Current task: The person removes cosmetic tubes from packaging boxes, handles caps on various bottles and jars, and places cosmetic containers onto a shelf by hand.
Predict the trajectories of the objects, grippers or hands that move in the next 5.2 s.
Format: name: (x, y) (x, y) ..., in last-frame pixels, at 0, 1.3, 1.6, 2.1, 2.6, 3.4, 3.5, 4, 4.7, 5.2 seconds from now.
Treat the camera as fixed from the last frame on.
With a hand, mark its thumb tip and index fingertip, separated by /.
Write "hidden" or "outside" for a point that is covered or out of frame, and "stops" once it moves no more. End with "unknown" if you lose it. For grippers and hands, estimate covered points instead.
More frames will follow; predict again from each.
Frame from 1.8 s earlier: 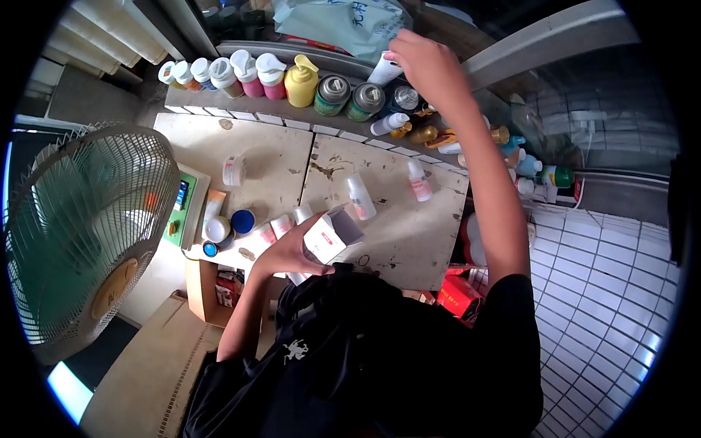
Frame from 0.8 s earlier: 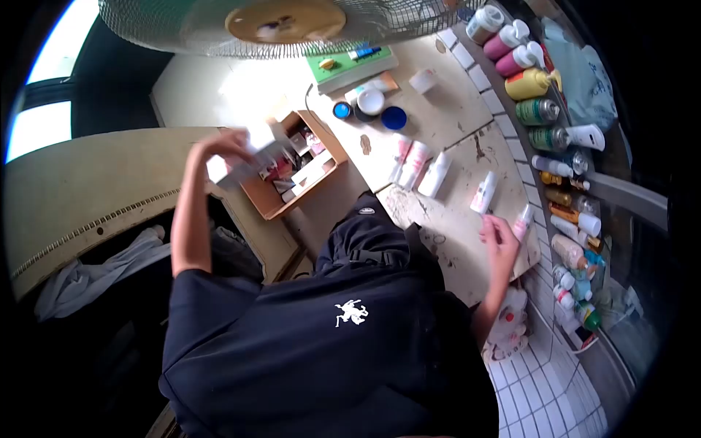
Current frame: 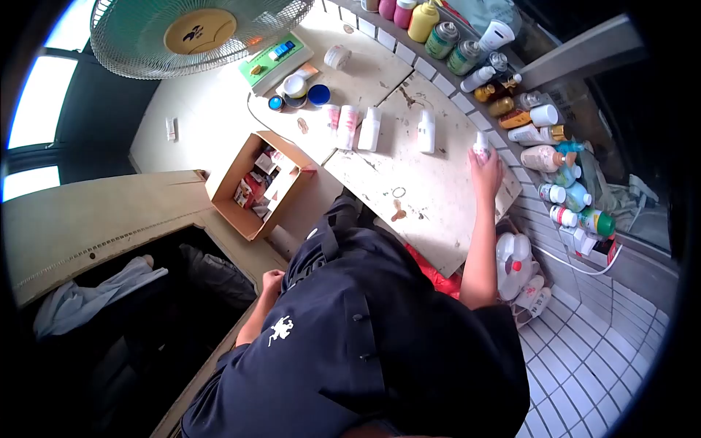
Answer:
small pink-label spray bottle: (481, 148) (410, 123) (411, 123) (385, 61) (379, 72) stops
frosted white spray bottle: (426, 131) (392, 125) (395, 125) (369, 69) (365, 82) stops
white bottle with clear cap: (370, 129) (370, 129) (370, 129) (370, 129) (373, 131) (374, 107) stops
tall pink and white bottle: (347, 127) (352, 127) (349, 129) (346, 131) (347, 125) (349, 120) (350, 122) (355, 117) (334, 102) (334, 102)
left hand: (288, 270)/(283, 276) (361, 145)/(354, 107) (376, 136)/(378, 108) (344, 158)/(357, 114) (341, 155)/(356, 118) (320, 139)/(346, 113) (323, 135)/(349, 112) (331, 123)/(355, 111) (317, 130)/(323, 105) (294, 151)/(295, 129)
right hand: (472, 152)/(490, 148) (383, 138)/(415, 122) (389, 144)/(420, 124) (356, 78)/(383, 56) (359, 117)/(387, 109) (339, 138)/(356, 150) (334, 141)/(353, 149) (354, 121)/(377, 121) (328, 93)/(351, 94) (337, 62)/(338, 48)

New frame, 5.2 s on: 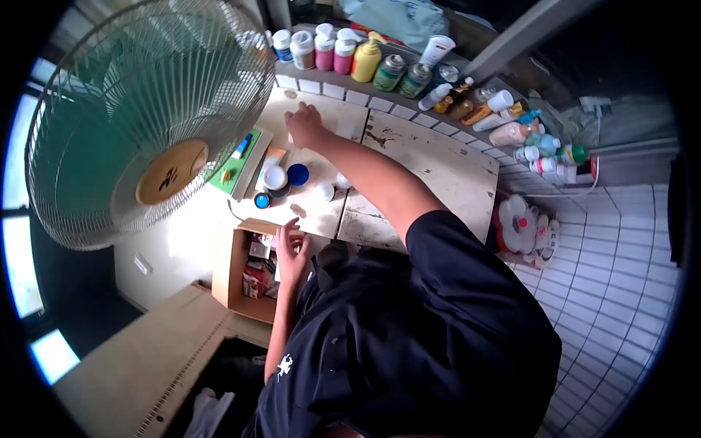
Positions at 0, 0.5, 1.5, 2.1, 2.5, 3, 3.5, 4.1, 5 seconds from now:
white jar with printed lid: (295, 134) (373, 110) (437, 198) stops
small jar with plain white lid: (275, 177) (275, 177) (266, 186) (254, 192) (248, 196) (272, 208) (296, 205) (296, 205) hidden
black jar: (278, 191) (278, 191) (278, 191) (273, 185) (273, 183) (283, 136) (294, 163) (278, 151) (408, 176)
white jar with dark blue lid: (297, 174) (297, 174) (297, 174) (297, 174) (297, 174) (297, 174) (297, 176) (340, 176) (404, 177)
small amber jar with shiny blue cap: (262, 200) (262, 200) (262, 200) (262, 200) (262, 200) (262, 200) (262, 200) (261, 205) (291, 210)
left hand: (307, 240)/(298, 220) (280, 194)/(262, 172) (277, 194)/(259, 173) (270, 198)/(248, 180) (264, 196)/(242, 184) (287, 214)/(263, 198) (274, 207)/(252, 192) (275, 206)/(255, 191) (306, 214)/(286, 200)
right hand: (297, 134)/(292, 119) (367, 128)/(383, 93) (309, 177)/(307, 163) (285, 195)/(276, 176) (283, 194)/(275, 168) (279, 153)/(288, 126) (301, 174)/(297, 152) (284, 161)/(278, 134) (404, 186)/(412, 151)

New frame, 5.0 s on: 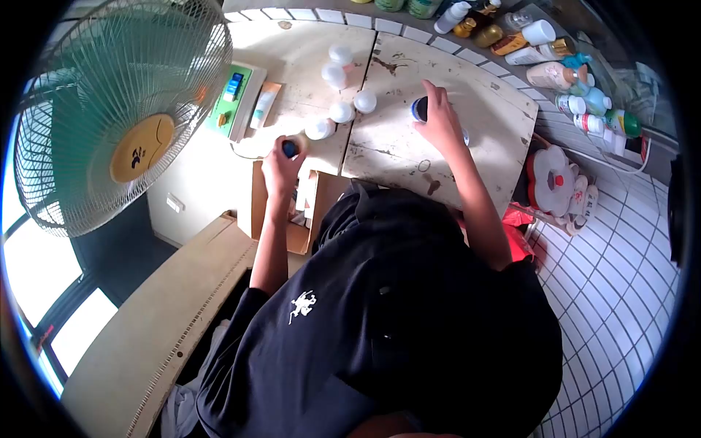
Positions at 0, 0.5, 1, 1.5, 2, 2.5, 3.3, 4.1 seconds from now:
small jar with plain white lid: hidden hidden hidden hidden hidden (429, 107) (435, 120) (432, 108)
small amber jar with shiny blue cap: (289, 148) (425, 117) (432, 110) (432, 108) (442, 110) (378, 56) (239, 9) (240, 6)
left hand: (305, 151)/(284, 137) (438, 134)/(432, 101) (443, 127)/(443, 96) (441, 128)/(430, 82) (438, 133)/(448, 98) (390, 71)/(376, 43) (252, 3)/(230, 9) (253, 1)/(233, 7)
right hand: (415, 120)/(425, 81) (447, 143)/(473, 114) (439, 130)/(456, 101) (441, 126)/(448, 91) (435, 119)/(452, 90) (410, 102)/(433, 69) (425, 118)/(439, 90) (418, 104)/(434, 77)

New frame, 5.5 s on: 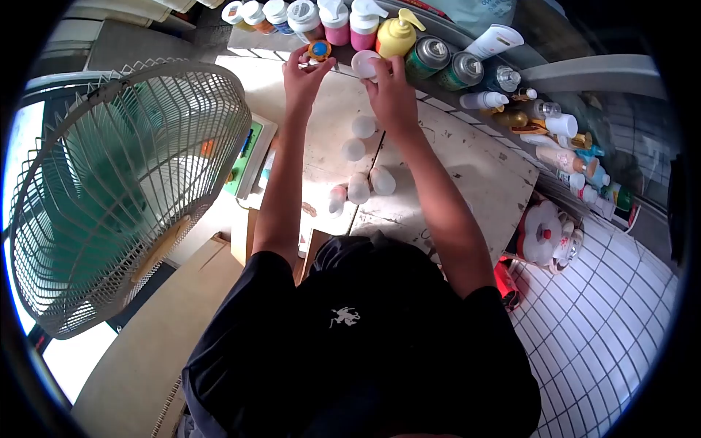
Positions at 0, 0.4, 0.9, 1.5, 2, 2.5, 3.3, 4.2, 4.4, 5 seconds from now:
small jar with plain white lid: (366, 65) (361, 66) (365, 65) (361, 77) (516, 210) (555, 179) (555, 169) stops
small amber jar with shiny blue cap: (319, 50) (323, 57) (331, 58) (306, 75) (445, 216) (485, 254) (474, 250) (469, 249) (465, 249) (416, 190)
left hand: (331, 59)/(312, 47) (332, 67)/(313, 52) (342, 67)/(325, 54) (321, 81)/(301, 71) (445, 229)/(442, 201) (484, 265)/(480, 243) (475, 261)/(470, 240) (472, 260)/(463, 240) (469, 260)/(458, 240) (426, 205)/(404, 176)
right hand: (362, 82)/(372, 61) (359, 83)/(375, 56) (357, 81)/(377, 54) (356, 102)/(371, 62) (499, 218)/(528, 205) (547, 182)/(561, 179) (548, 173)/(560, 168) (549, 194)/(557, 185) (524, 213)/(524, 203) (447, 225)/(467, 199)

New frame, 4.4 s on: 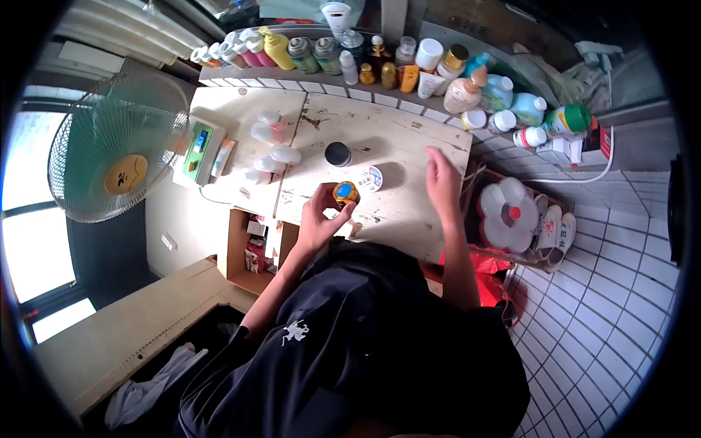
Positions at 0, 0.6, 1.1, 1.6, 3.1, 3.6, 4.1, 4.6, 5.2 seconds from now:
white jar with printed lid: (370, 177) (368, 179) (367, 180) (375, 173) (286, 16) (308, 26) (312, 29) (318, 33) (318, 33)
black jar: (337, 154) (337, 154) (337, 154) (337, 154) (337, 154) (337, 154) (337, 154) (337, 154) (333, 133)
small amber jar with shiny blue cap: (345, 193) (270, 132) (265, 71) (271, 71) stops
left hand: (353, 205)/(341, 187) (280, 143)/(266, 126) (273, 77)/(263, 68) (278, 81)/(263, 71) (276, 111)/(281, 96) (282, 118)/(284, 104) (293, 81)/(291, 70) (295, 81)/(295, 72) (276, 118)/(272, 100)
right hand: (431, 161)/(427, 150) (360, 195)/(371, 163) (360, 190)/(373, 163) (365, 184)/(384, 159) (287, 24)/(294, 7) (315, 27)/(313, 15) (320, 34)/(320, 23) (294, 23)/(297, 18) (318, 139)/(334, 116)

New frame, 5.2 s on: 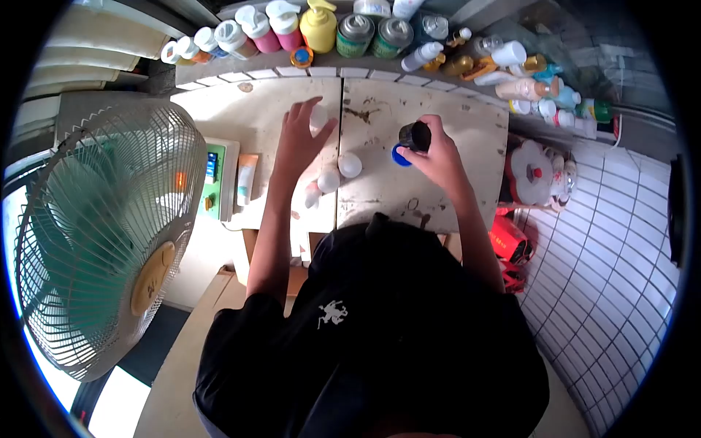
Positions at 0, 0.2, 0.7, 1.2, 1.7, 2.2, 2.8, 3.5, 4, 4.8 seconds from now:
black jar: (415, 137) (410, 87) outside (344, 1) hidden hidden hidden hidden hidden outside
white jar with dark blue lid: (402, 155) (402, 155) (402, 155) (402, 155) (403, 153) (393, 97) outside outside outside outside
left hand: (334, 124)/(321, 98) (335, 126)/(321, 98) (329, 124)/(319, 102) (330, 124)/(317, 101) (330, 122)/(320, 103) (330, 123)/(320, 104) (331, 124)/(318, 103) (317, 63)/(290, 50) (315, 61)/(290, 52) (304, 75)/(290, 55)
right hand: (403, 147)/(418, 118) (399, 107)/(410, 77) outside (341, 7)/outside (399, 159)/(405, 136) (403, 91)/(392, 93) outside (305, 1)/outside (294, 6)/outside (386, 38)/(380, 26)

